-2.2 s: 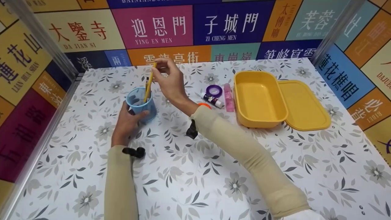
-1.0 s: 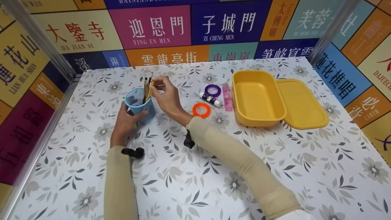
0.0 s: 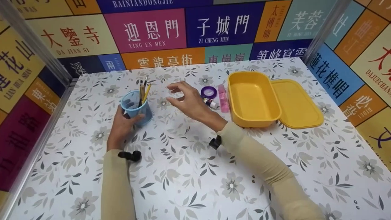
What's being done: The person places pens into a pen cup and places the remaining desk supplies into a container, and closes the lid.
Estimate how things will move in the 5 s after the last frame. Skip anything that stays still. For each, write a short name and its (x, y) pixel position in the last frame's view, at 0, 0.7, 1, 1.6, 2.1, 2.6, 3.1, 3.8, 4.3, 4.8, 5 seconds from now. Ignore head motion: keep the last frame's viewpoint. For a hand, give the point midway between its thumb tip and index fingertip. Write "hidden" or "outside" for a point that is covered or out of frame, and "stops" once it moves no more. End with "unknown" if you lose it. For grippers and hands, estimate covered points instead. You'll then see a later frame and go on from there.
left hand: (140, 104) (141, 104) (141, 104) (140, 104) (140, 104) (140, 104) (140, 104) (136, 104) (128, 97) (113, 86) (115, 83)
right hand: (171, 90) (220, 84) (246, 76) (278, 78) (279, 85) (278, 91) stops

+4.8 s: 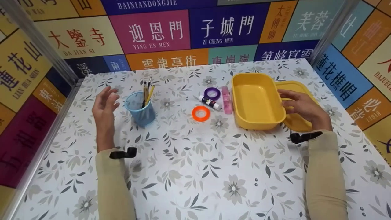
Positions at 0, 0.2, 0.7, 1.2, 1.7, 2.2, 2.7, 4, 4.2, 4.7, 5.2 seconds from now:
orange tape roll: (201, 114) (201, 114) (201, 114) (201, 114) (201, 114) (201, 114) (202, 114) (205, 113) (211, 110) (225, 102) (243, 103)
left hand: (117, 88) (119, 84) (142, 83) (177, 95) (191, 103) (197, 104) (201, 107) (204, 106) (210, 103) (222, 94) (242, 94)

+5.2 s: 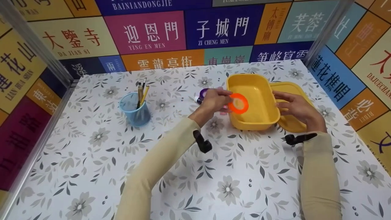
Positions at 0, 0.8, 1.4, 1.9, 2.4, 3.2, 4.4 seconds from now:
orange tape roll: (238, 103) (255, 109) (259, 112) (264, 117) (262, 118) (258, 119) (258, 119)
left hand: (236, 94) (253, 99) (257, 104) (262, 108) (262, 112) (239, 96) (207, 91)

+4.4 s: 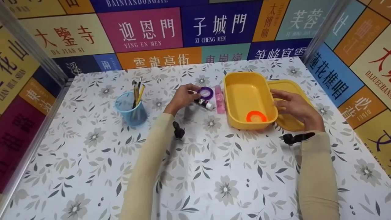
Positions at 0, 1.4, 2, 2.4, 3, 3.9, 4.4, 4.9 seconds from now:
black and white glue stick: (204, 103) (203, 102) (204, 103) (208, 105) (222, 100) (249, 105) (263, 108) (263, 108)
left hand: (204, 90) (202, 99) (203, 93) (210, 88) (222, 85) (239, 87) (236, 90) (229, 91)

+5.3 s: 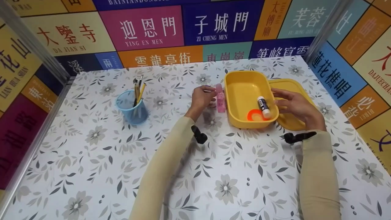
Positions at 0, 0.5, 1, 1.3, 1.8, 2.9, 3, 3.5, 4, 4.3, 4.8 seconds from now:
purple tape roll: (206, 92) (206, 92) (206, 92) (206, 91) (209, 94) (206, 99) (206, 99) (207, 101) (204, 98) (209, 96) (224, 99)
left hand: (221, 89) (208, 82) (204, 83) (204, 85) (207, 91) (206, 95) (206, 94) (205, 93) (203, 90) (207, 88) (223, 90)

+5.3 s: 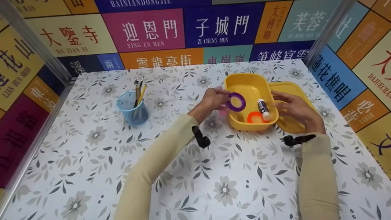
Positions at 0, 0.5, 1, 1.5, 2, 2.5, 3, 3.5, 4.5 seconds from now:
purple tape roll: (236, 102) (244, 99) (245, 100) (243, 104) (244, 105) (243, 107) (241, 110) stops
left hand: (234, 94) (241, 91) (242, 92) (243, 94) (246, 95) (246, 94) (240, 87) (227, 85) (224, 97)

